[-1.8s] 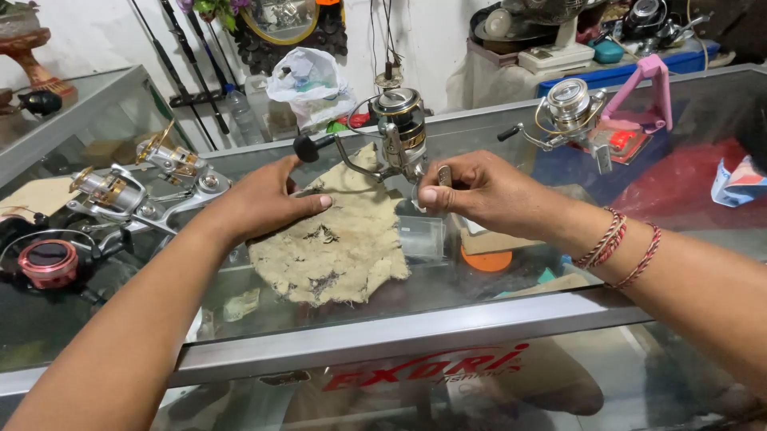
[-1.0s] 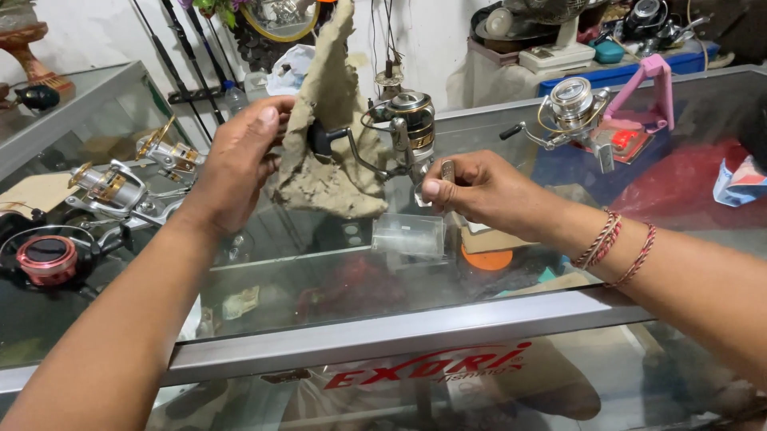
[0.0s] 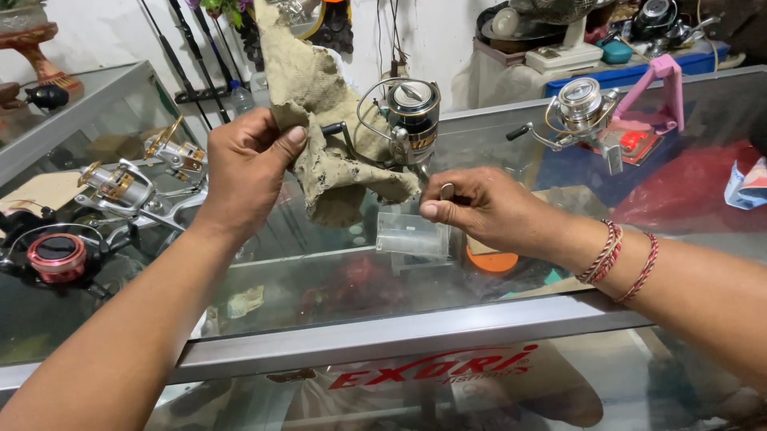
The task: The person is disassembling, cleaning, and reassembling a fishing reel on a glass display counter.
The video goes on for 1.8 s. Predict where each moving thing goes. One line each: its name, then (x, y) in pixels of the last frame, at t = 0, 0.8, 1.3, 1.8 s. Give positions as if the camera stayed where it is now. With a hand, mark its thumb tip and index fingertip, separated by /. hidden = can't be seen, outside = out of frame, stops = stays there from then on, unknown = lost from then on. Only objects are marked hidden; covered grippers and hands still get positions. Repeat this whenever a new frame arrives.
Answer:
worn beige cleaning cloth: (326, 134) (333, 153) stops
left hand: (305, 125)/(306, 126) (318, 145)/(316, 133) (318, 148)/(312, 148) (313, 148)/(306, 154)
right hand: (418, 203)/(422, 215) (417, 212)/(408, 210) (419, 213)/(409, 211) (416, 219)/(413, 217)

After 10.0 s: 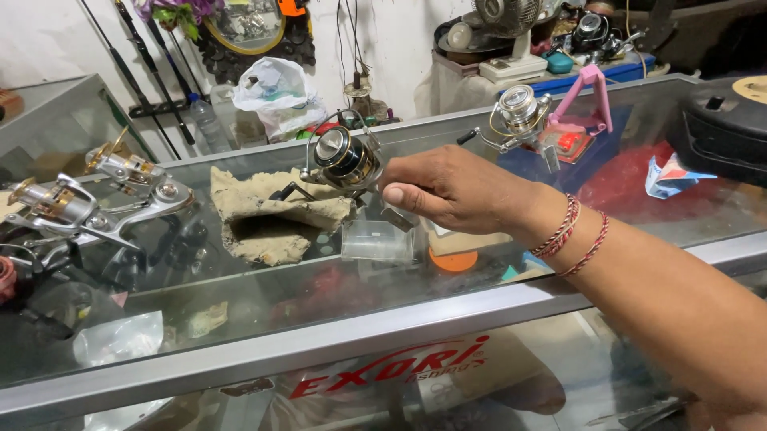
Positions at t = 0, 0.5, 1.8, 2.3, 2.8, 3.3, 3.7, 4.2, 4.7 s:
black, gold and silver spinning reel: (349, 165) (348, 164) (385, 129) (394, 92) (401, 99) (409, 89) (382, 131) (373, 131) (369, 136)
worn beige cleaning cloth: (273, 215) (273, 215) (266, 143) (221, 133) (294, 180) (311, 172) (295, 173) (291, 197) (282, 205)
right hand: (380, 187)/(376, 200) (379, 230)/(369, 203) (388, 162)/(392, 192) (403, 139)/(389, 164) (424, 116)/(398, 140) (399, 144)/(393, 164) (372, 205)/(378, 219) stops

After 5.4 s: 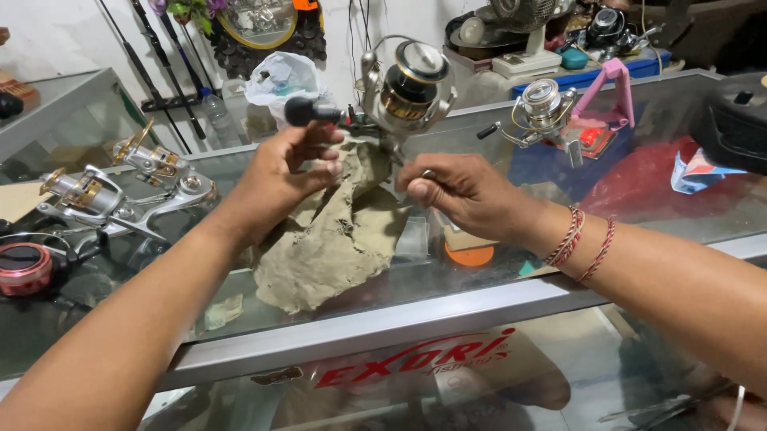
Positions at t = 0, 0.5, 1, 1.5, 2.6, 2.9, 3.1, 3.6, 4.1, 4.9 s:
black, gold and silver spinning reel: (405, 98) (344, 128) (267, 89) (350, 167) (359, 196) (356, 197) (359, 205) (353, 197) stops
worn beige cleaning cloth: (332, 237) (327, 255) (325, 238) (412, 184) (371, 242) stops
left hand: (344, 177)/(337, 116) (349, 166)/(338, 99) (269, 106)/(265, 77) (329, 145)/(345, 165) (353, 167)/(349, 171) (356, 167)/(345, 169) (357, 167)/(347, 179) (350, 157)/(347, 183) (350, 153)/(349, 173) (344, 157)/(349, 183)
right hand: (410, 179)/(395, 191) (401, 219)/(372, 204) (392, 269)/(362, 229) (463, 131)/(439, 117) (397, 204)/(390, 167) (395, 192)/(387, 181) (392, 219)/(388, 179) (392, 210)/(392, 171) (404, 192)/(400, 181) (412, 191)/(402, 178)

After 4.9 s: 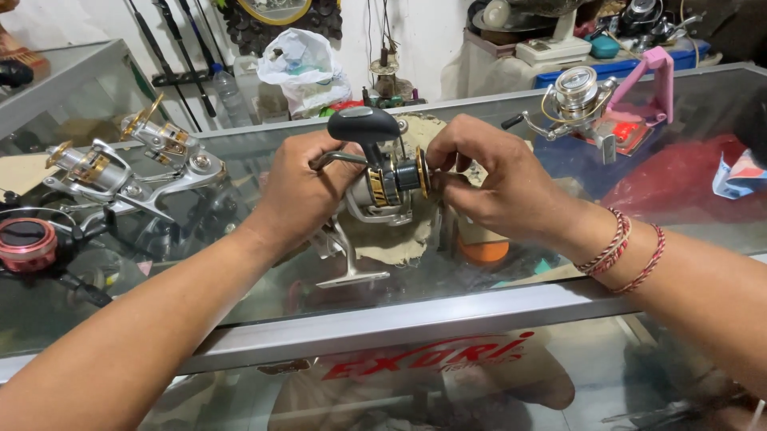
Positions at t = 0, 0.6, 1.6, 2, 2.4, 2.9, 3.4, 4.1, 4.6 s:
left hand: (366, 141)/(370, 169) (375, 141)/(378, 158) (377, 133)/(384, 153) (378, 133)/(384, 156) (376, 134)/(381, 157) (375, 146)/(372, 158) stops
right hand: (436, 181)/(427, 166) (433, 170)/(426, 157) (436, 165)/(430, 160) (432, 172)/(431, 179) (431, 159)/(434, 176) (432, 157)/(437, 193) (432, 180)/(430, 164) (432, 160)/(434, 178) (430, 186)/(430, 186)

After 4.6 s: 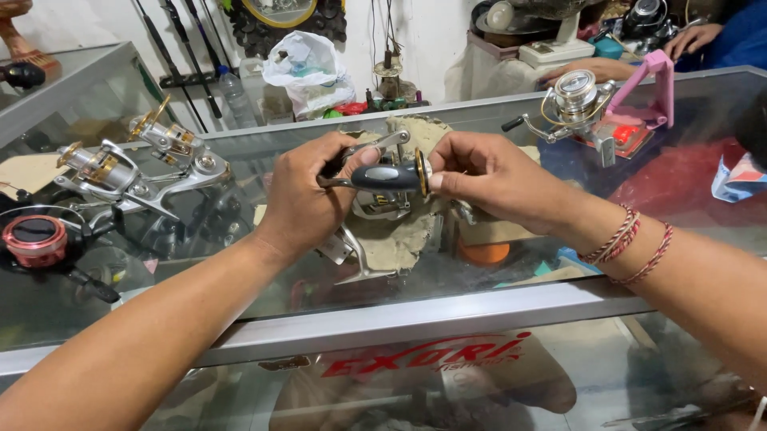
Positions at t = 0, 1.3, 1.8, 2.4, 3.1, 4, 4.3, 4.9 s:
left hand: (377, 143)/(369, 158) (374, 148)/(375, 156) (365, 148)/(366, 177) (366, 147)/(372, 166) (369, 142)/(374, 165) (358, 144)/(374, 144) (365, 147)/(382, 131) (360, 144)/(372, 155)
right hand: (429, 186)/(430, 186) (429, 169)/(428, 163) (431, 181)/(428, 175) (434, 185)/(428, 175) (416, 207)/(404, 144) (425, 178)/(416, 153) (424, 181)/(419, 172) (425, 176)/(415, 165)

